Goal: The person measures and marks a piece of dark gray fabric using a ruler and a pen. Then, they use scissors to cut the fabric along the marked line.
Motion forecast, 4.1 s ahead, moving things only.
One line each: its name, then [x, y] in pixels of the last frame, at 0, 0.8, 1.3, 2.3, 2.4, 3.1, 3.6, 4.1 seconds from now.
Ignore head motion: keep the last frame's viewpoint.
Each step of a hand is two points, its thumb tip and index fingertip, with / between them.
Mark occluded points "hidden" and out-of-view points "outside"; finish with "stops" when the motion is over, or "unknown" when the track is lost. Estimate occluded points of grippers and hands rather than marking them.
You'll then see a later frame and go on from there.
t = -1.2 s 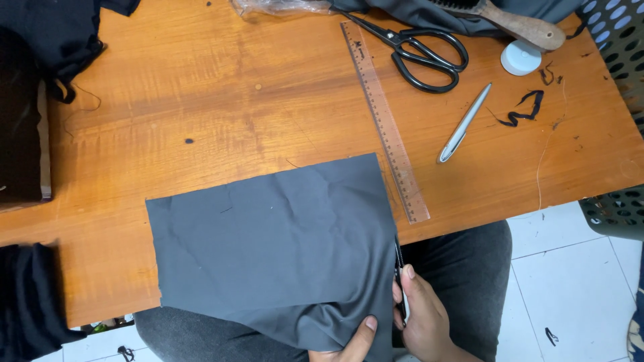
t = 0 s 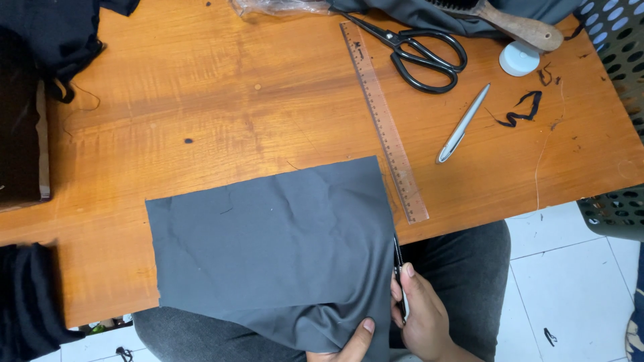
left hand: [371, 319]/[357, 298] [368, 321]/[350, 294] [368, 324]/[330, 285] [371, 329]/[365, 310] [373, 330]/[373, 317] [366, 329]/[319, 295] [367, 332]/[319, 290] [371, 336]/[378, 316]

